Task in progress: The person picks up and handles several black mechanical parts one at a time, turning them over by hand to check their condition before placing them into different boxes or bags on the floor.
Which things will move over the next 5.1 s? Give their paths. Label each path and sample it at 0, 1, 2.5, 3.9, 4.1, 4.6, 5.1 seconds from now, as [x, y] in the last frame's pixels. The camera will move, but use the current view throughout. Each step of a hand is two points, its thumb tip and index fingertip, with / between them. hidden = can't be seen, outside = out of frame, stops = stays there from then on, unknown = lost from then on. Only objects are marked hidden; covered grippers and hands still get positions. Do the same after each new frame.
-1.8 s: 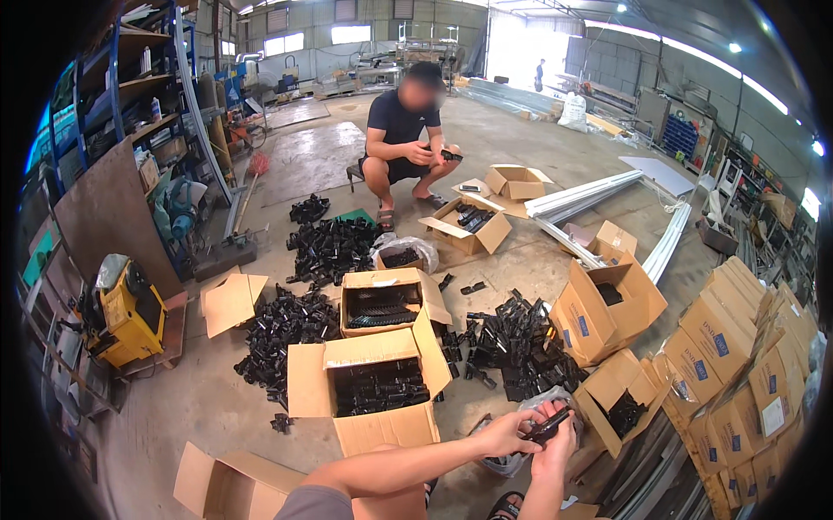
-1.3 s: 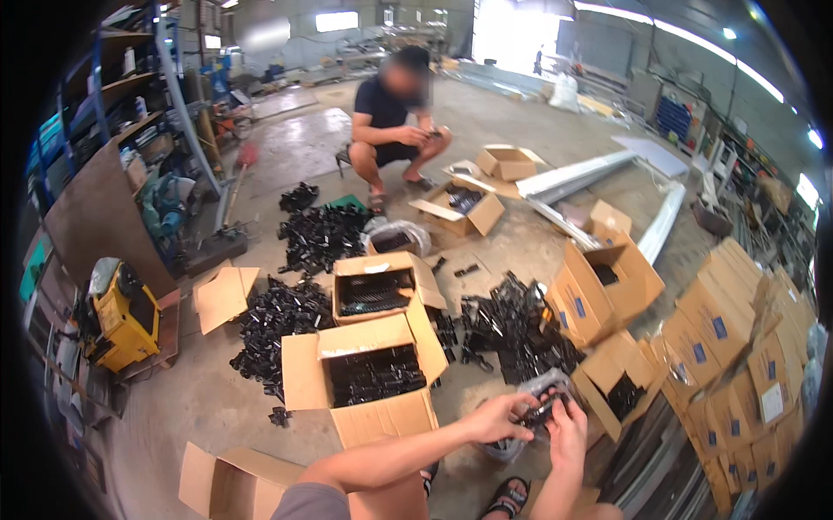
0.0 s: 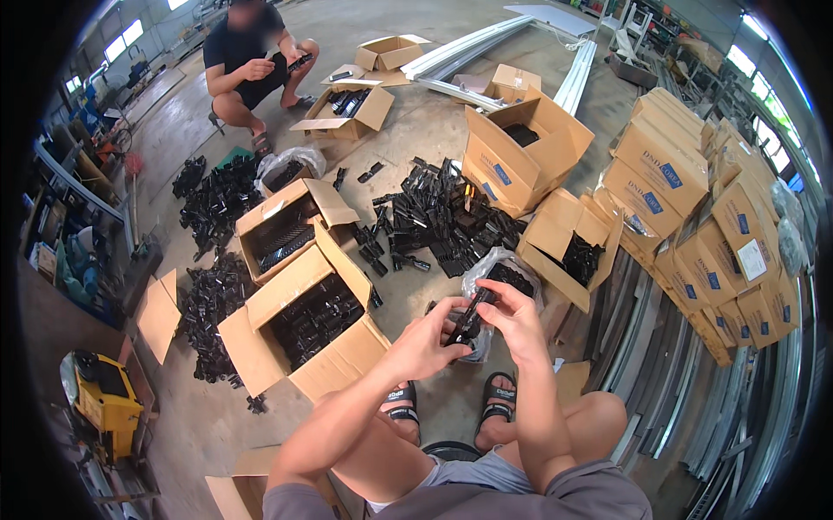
black metal pipe joint clamp: [469, 318] [450, 300] [439, 305] [437, 300] [436, 297] [429, 284] [416, 293]
left hand: [465, 351]/[465, 301] [437, 327]/[436, 273] [425, 327]/[426, 263] [433, 321]/[433, 284] [431, 319]/[431, 282] [428, 307]/[421, 270] [415, 298]/[406, 260]
right hand: [483, 303]/[481, 280] [507, 292]/[510, 284] [448, 298]/[447, 295] [450, 293]/[448, 287] [452, 281]/[449, 275] [473, 269]/[466, 272] [454, 343]/[457, 335]

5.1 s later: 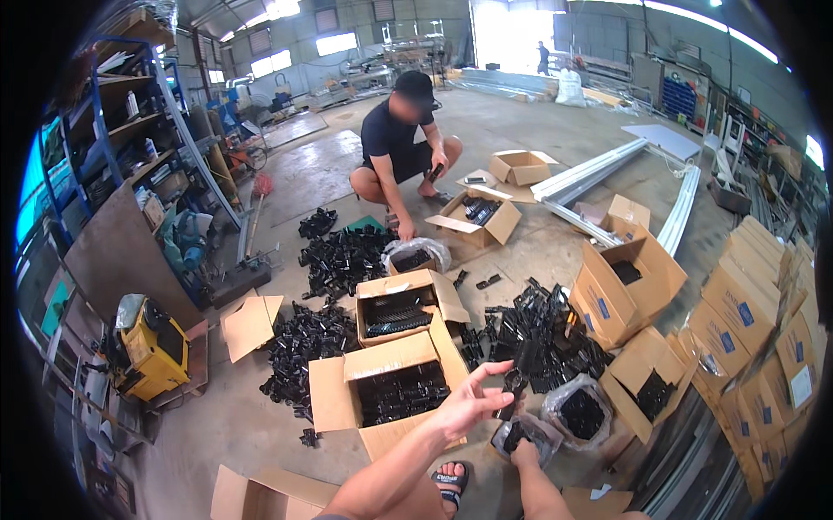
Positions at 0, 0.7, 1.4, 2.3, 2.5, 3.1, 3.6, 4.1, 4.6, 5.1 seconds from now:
black metal pipe joint clamp: [510, 393] [512, 387] [525, 383] [527, 386] [530, 388] [535, 392] [531, 391] [513, 391] [514, 420] [514, 397]
left hand: [510, 396]/[509, 365] [511, 393]/[508, 364] [520, 406]/[516, 369] [522, 413]/[520, 373] [525, 417]/[523, 376] [526, 420]/[529, 381] [523, 420]/[525, 382] [507, 425]/[511, 388] [506, 438]/[525, 401] [511, 399]/[509, 395]
right hand: [515, 450]/[519, 444] [514, 449]/[516, 446] [546, 379]/[549, 370] [546, 380]/[545, 377] [550, 378]/[549, 383] [552, 389]/[549, 391] [546, 390]/[545, 392] [542, 382]/[545, 367] [539, 395]/[539, 406] [546, 399]/[535, 406]

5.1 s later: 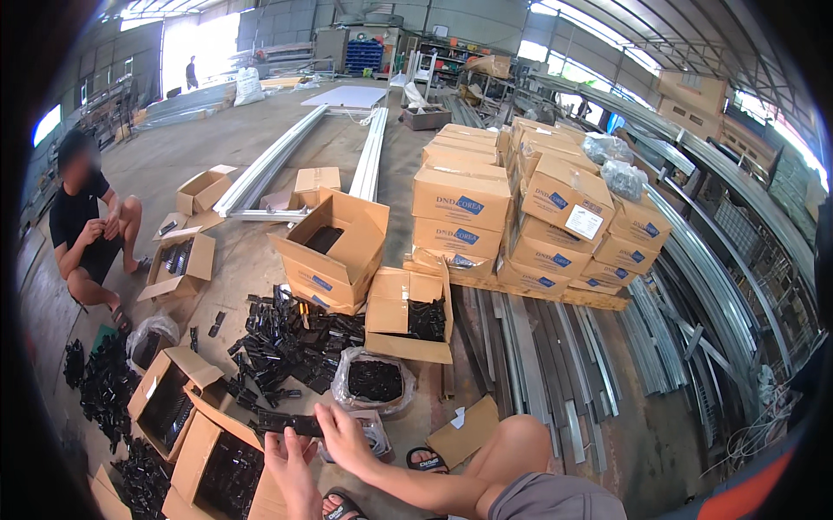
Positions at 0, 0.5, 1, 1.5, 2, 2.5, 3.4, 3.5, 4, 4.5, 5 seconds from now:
black metal pipe joint clamp: [292, 424] [298, 438] [326, 440] [338, 428] [332, 435] [328, 437] [295, 428] [295, 429] [305, 428] [305, 434] [303, 437]
small black bolt: hidden hidden hidden hidden hidden hidden hidden hidden [368, 385] [330, 402] hidden
left hand: [289, 429]/[287, 425] [302, 438]/[305, 433] [327, 448]/[323, 435] [344, 445]/[330, 422] [338, 455]/[325, 428] [336, 460]/[320, 433] [298, 453]/[286, 412] [297, 452]/[288, 412] [298, 454]/[291, 416] [301, 456]/[297, 427] [306, 454]/[285, 417]
right hand: [318, 407]/[319, 416] [318, 446]/[321, 438] [330, 426]/[325, 412] [345, 422]/[339, 405] [340, 419]/[333, 407] [333, 426]/[326, 414] [374, 393]/[375, 389] [373, 392]/[376, 389] [372, 386]/[369, 384] [339, 403]/[329, 397] [304, 424]/[303, 420]

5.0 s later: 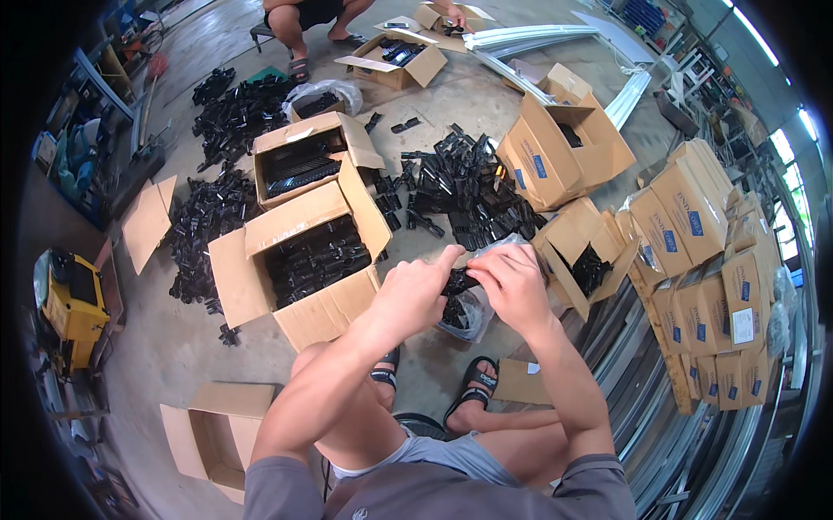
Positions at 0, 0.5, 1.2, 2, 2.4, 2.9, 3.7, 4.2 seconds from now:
black metal pipe joint clamp: [458, 281] [460, 273] [479, 271] [486, 277] [487, 285] [480, 273] [471, 254] [466, 253]
left hand: [440, 297]/[457, 250] [447, 296]/[460, 255] [464, 299]/[474, 260] [470, 303]/[477, 267] [484, 313]/[485, 271] [472, 289]/[471, 262] [461, 258]/[465, 240] [465, 259]/[468, 238]
right hand: [475, 271]/[478, 266] [495, 256]/[496, 235] [504, 259]/[504, 237] [517, 265]/[514, 240] [513, 263]/[510, 246] [503, 241]/[487, 248] [444, 318]/[444, 313] [478, 282]/[482, 276]

